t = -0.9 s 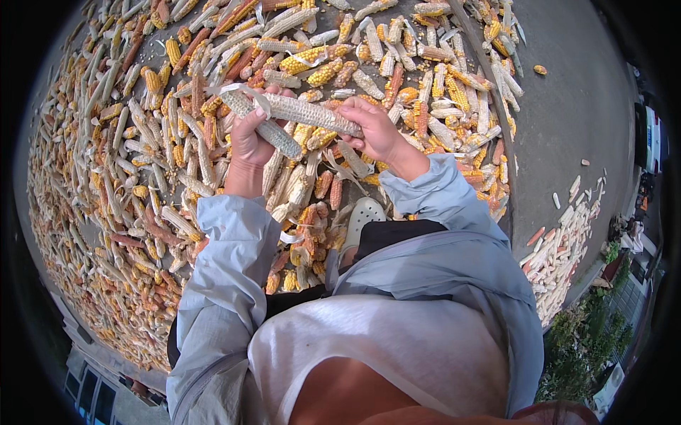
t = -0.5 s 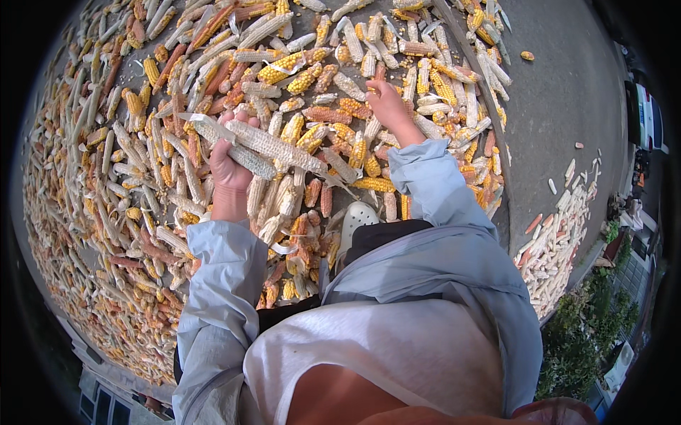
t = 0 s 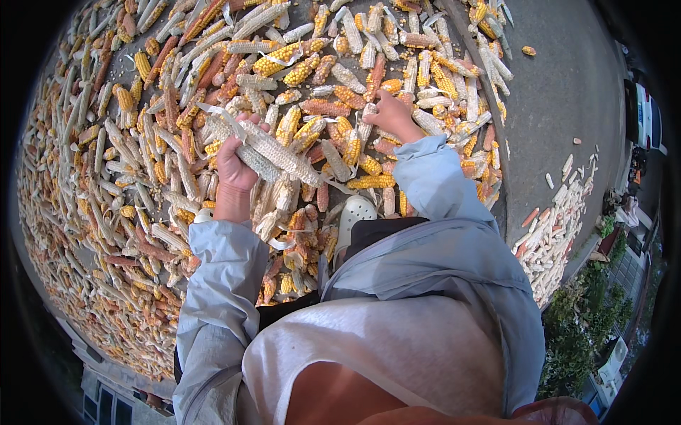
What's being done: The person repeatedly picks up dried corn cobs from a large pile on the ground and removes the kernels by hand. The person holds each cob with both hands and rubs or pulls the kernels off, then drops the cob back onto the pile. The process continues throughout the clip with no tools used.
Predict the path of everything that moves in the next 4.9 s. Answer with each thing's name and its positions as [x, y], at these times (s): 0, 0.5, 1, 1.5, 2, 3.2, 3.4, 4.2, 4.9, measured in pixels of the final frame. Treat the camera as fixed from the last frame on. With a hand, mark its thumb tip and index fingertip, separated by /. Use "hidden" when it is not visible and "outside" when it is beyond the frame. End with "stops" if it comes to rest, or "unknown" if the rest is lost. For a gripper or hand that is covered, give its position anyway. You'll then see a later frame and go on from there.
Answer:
greyish bare corn cob: [247, 152] [288, 141] [297, 124] [269, 129] [279, 131] [419, 53] [442, 100] hidden hidden
long white corn cob with husk strip: [279, 154] [320, 162] [331, 149] [312, 145] [321, 147] [422, 120] hidden hidden hidden
short pale corn cob: [366, 123] [376, 114] [350, 131] [324, 113] [333, 110] [457, 110] hidden hidden hidden
left hand: [238, 138]/[245, 115] [299, 128]/[313, 108] [308, 112]/[315, 95] [270, 113]/[277, 94] [286, 115]/[290, 98] [441, 82]/[429, 62] [446, 122]/[419, 89] [401, 132]/[387, 113] [347, 144]/[344, 139]
right hand: [368, 117]/[379, 98] [388, 91]/[366, 85] [352, 103]/[335, 105] [348, 116]/[334, 109] [369, 97]/[346, 101] [451, 120]/[446, 80] [433, 137]/[423, 117] [495, 150]/[490, 142] [427, 124]/[441, 108]

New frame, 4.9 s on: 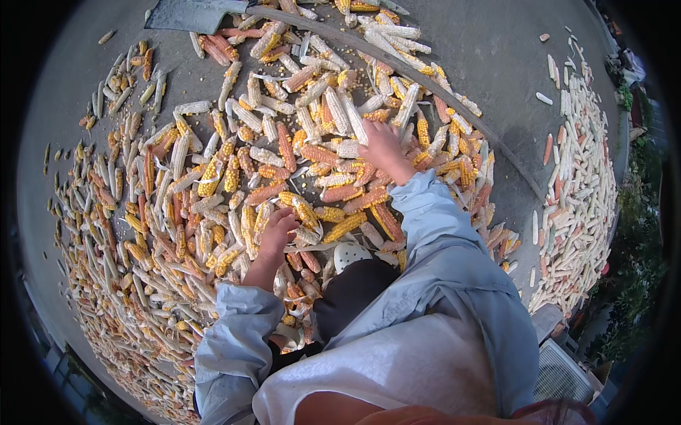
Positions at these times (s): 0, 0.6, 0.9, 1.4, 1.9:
shovel with wooden handle: [351, 40] [351, 40] [340, 45] [333, 44] [333, 44]
white corn cob with a few yellow kernels: [383, 45] [383, 45] [383, 45] [393, 45] [369, 60]
left hand: [291, 216]/[293, 209] [279, 239]/[283, 234] [281, 240]/[285, 235] [285, 234]/[289, 230] [287, 221]/[293, 216]
right hand: [363, 144]/[367, 120] [395, 68]/[411, 51] [396, 78]/[401, 72] [390, 68]/[391, 62] [386, 70]/[358, 55]

